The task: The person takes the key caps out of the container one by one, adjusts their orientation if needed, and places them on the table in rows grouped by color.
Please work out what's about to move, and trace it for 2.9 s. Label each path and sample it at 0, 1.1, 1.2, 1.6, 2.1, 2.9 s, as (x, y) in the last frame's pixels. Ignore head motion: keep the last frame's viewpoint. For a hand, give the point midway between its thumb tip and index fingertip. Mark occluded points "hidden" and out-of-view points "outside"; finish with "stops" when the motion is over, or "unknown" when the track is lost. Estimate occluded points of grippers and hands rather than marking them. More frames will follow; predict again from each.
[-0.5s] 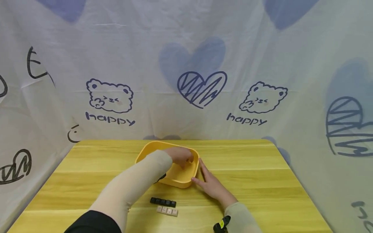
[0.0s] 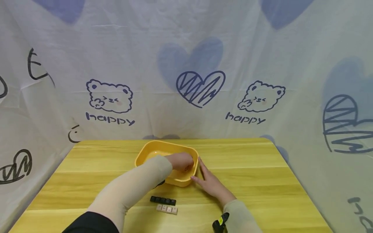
white keycap: hidden (172, 168) (170, 170) (158, 185) (151, 201) (151, 206)
left hand: (185, 166) (173, 166) (170, 168) (159, 182) (151, 197) (151, 200)

